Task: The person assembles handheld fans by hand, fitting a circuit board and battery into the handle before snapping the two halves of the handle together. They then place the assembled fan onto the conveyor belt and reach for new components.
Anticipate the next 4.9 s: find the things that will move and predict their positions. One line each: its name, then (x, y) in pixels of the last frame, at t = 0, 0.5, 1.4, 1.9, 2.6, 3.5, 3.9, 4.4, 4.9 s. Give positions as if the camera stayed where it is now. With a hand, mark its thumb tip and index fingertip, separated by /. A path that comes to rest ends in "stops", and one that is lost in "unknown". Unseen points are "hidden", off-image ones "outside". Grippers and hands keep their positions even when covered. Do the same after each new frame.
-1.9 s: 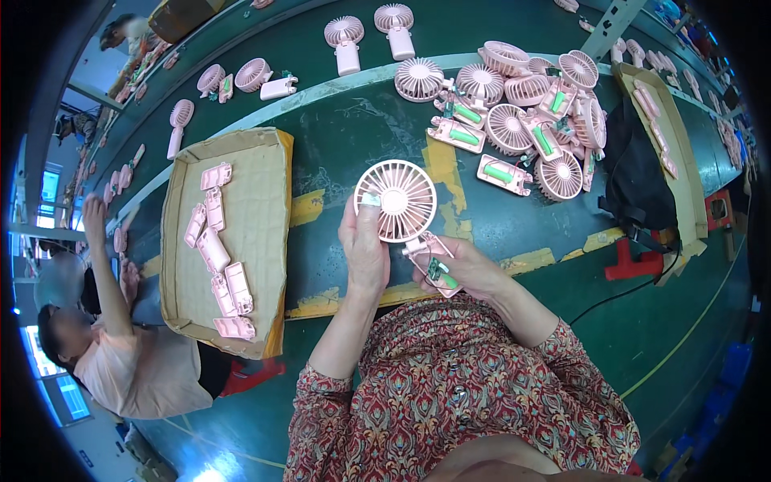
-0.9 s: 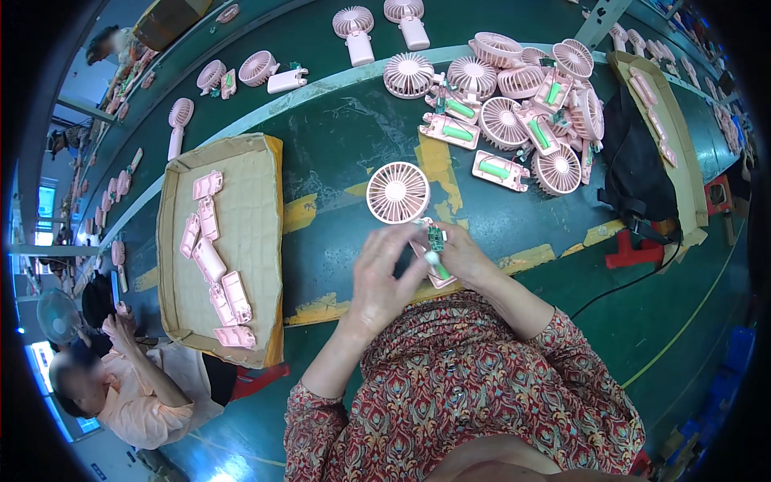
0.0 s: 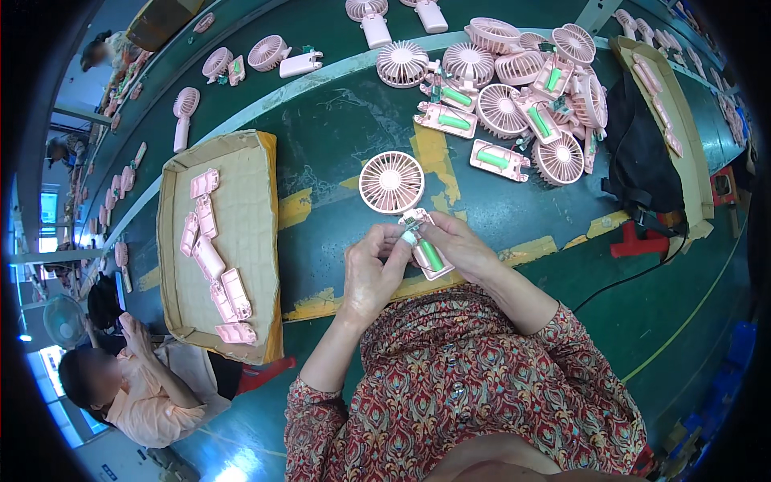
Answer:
left hand: (407, 240)/(405, 233) (391, 246)/(386, 243) (398, 241)/(396, 240) (395, 243)/(394, 237) (405, 255)/(411, 230) (410, 240)/(413, 230) (415, 233)/(415, 229) (398, 236)/(411, 214) (235, 263)/(229, 250)
right hand: (418, 221)/(408, 230) (417, 214)/(403, 229) (421, 219)/(404, 230) (421, 220)/(405, 229) (414, 245)/(405, 232) (416, 244)/(405, 230) (418, 245)/(409, 234) (417, 229)/(405, 232) (424, 217)/(412, 225)

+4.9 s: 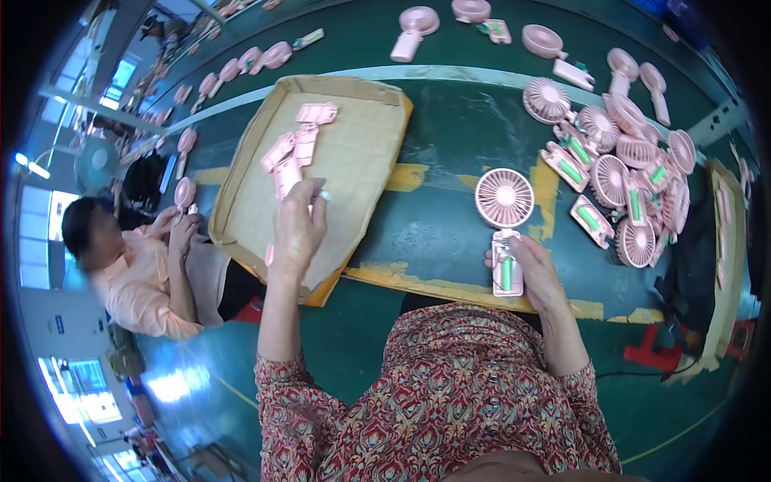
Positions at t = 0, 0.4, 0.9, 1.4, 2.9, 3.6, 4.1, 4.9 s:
pink plastic handle cover: (304, 222) (301, 218) (418, 226) (458, 228) (434, 246) (486, 257) stops
left hand: (320, 199)/(319, 185) (312, 224)/(298, 209) (420, 216)/(410, 189) (477, 271)/(472, 267) (417, 264)/(426, 235) (491, 278)/(472, 236) (489, 284)/(472, 241) (489, 292)/(474, 247)
right hand: (513, 238)/(497, 240) (510, 235)/(495, 233) (505, 234)/(491, 234) (505, 235)/(491, 235) (506, 234)/(491, 231) (502, 258)/(488, 230) (494, 265)/(484, 233) (496, 255)/(489, 232)

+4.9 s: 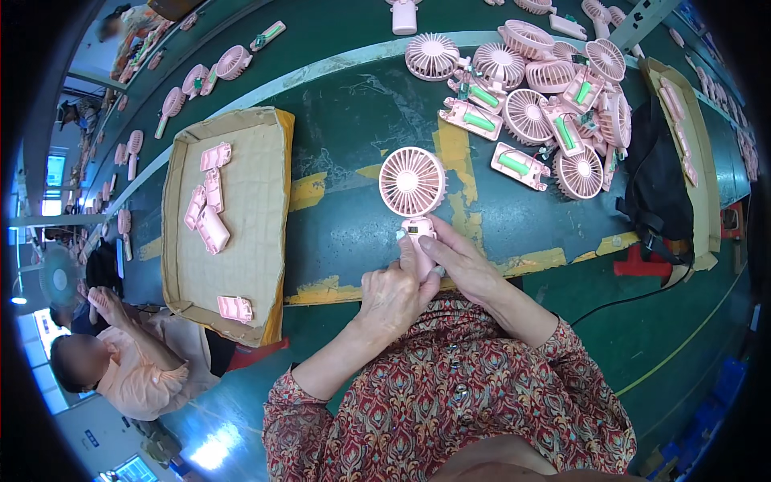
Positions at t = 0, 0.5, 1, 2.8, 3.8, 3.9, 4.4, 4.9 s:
pink handheld fan with battery handle: (412, 186) (419, 185) (439, 182) (408, 110) outside outside stops
pink handheld fan with battery handle: (234, 63) (234, 63) (234, 63) (234, 63) (234, 63) (234, 63) outside (326, 38)
pink plastic handle cover: (419, 247) (422, 248) (428, 249) (405, 184) outside outside stops
left hand: (431, 277)/(400, 237) (426, 269)/(400, 242) (435, 265)/(429, 256) (411, 210)/(421, 209) (386, 25)/(371, 14) (337, 13)/(316, 8) (334, 14)/(315, 16) (319, 72)/(320, 51)
right hand: (421, 240)/(410, 217) (429, 233)/(415, 219) (434, 238)/(422, 217) (431, 162)/(405, 164) (384, 163)/(380, 156) (384, 161)/(380, 155) (384, 162)/(380, 154) (425, 132)/(414, 113)

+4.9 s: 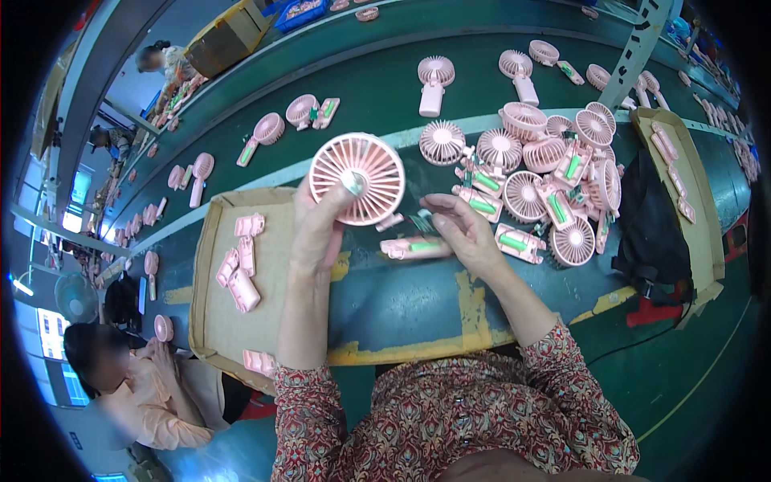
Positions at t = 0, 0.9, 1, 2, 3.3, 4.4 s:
pink handheld fan with battery handle: (359, 182) (410, 284) (411, 286) (426, 266) stops
left hand: (349, 178)/(349, 154) (405, 283)/(401, 260) (406, 285)/(402, 261) (435, 316)/(436, 305) (419, 310)/(419, 305) (431, 315)/(438, 299)
right hand: (435, 222)/(426, 204) (429, 326)/(420, 326) (427, 328)/(419, 325) (444, 298)/(436, 304) (455, 284)/(435, 297) (452, 293)/(437, 297)

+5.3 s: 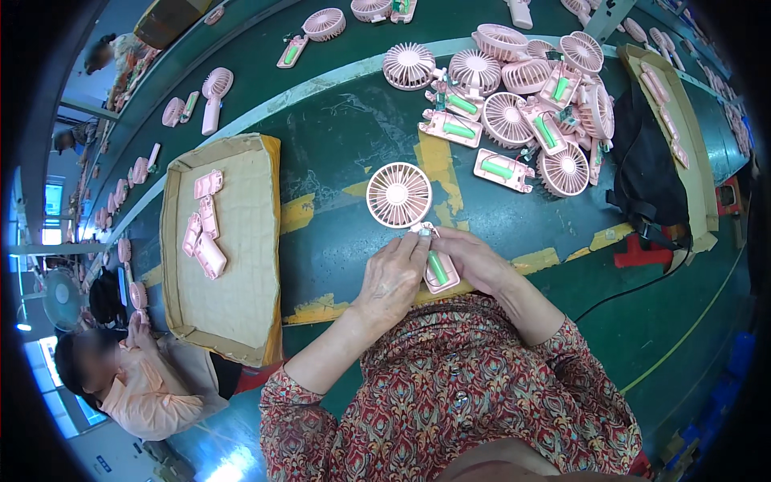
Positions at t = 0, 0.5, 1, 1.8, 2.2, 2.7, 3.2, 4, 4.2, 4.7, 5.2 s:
pink handheld fan with battery handle: (400, 198) (395, 199) (397, 195) (397, 195) (400, 189) (404, 189) (406, 186) (400, 192) (398, 194) (421, 185) (436, 188)
pink plastic handle cover: (210, 255) (210, 255) (210, 255) (213, 232) (357, 229) (358, 240) (404, 255) (411, 256) (410, 257) (420, 253) (428, 260)
left hand: (415, 261)/(426, 237) (411, 252)/(419, 213) (259, 243)/(250, 225) (217, 254)/(204, 238) (378, 264)/(363, 229) (363, 264)/(338, 248) (414, 278)/(383, 247) (424, 283)/(391, 250) (425, 286)/(392, 250) (430, 273)/(425, 265) (434, 279)/(425, 270)
right hand: (435, 238)/(416, 236) (430, 236)/(417, 240) (434, 225)/(418, 230) (433, 220)/(419, 225) (430, 222)/(413, 222) (425, 227)/(409, 224) (425, 240)/(407, 223) (419, 265)/(400, 231) (411, 256)/(401, 231) (432, 240)/(413, 223) (433, 243)/(421, 226)

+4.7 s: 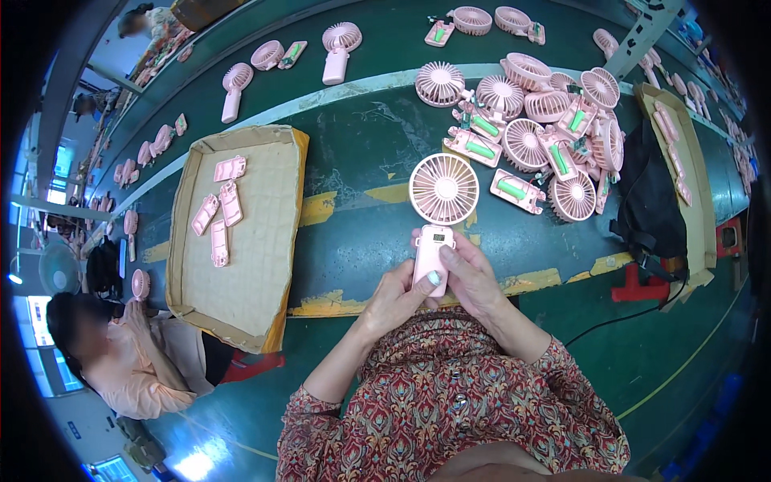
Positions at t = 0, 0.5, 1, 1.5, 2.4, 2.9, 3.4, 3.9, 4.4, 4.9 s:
pink handheld fan with battery handle: (443, 193) (457, 197) (446, 169) (384, 14) (417, 4) stops
pink handheld fan with battery handle: (270, 55) (270, 55) (270, 55) (270, 55) (270, 55) (340, 3) (365, 105) (348, 192) (353, 204) (313, 220)
pink plastic handle cover: (432, 259) (439, 265) (429, 241) (364, 54) (413, 31) stops
left hand: (439, 280)/(434, 272) (441, 285)/(434, 277) (433, 255)/(435, 249) (361, 76)/(351, 69) (364, 25)/(347, 13) (360, 61)/(350, 51) (392, 184)/(388, 162) (372, 206)/(341, 169) (386, 192)/(365, 165) (332, 204)/(325, 186)
right hand: (444, 248)/(427, 230) (446, 250)/(436, 234) (445, 219)/(424, 212) (385, 184)/(382, 180) (387, 194)/(383, 188) (389, 193)/(383, 187) (412, 167)/(405, 155) (417, 247)/(409, 217) (408, 237)/(407, 203) (415, 246)/(420, 239)

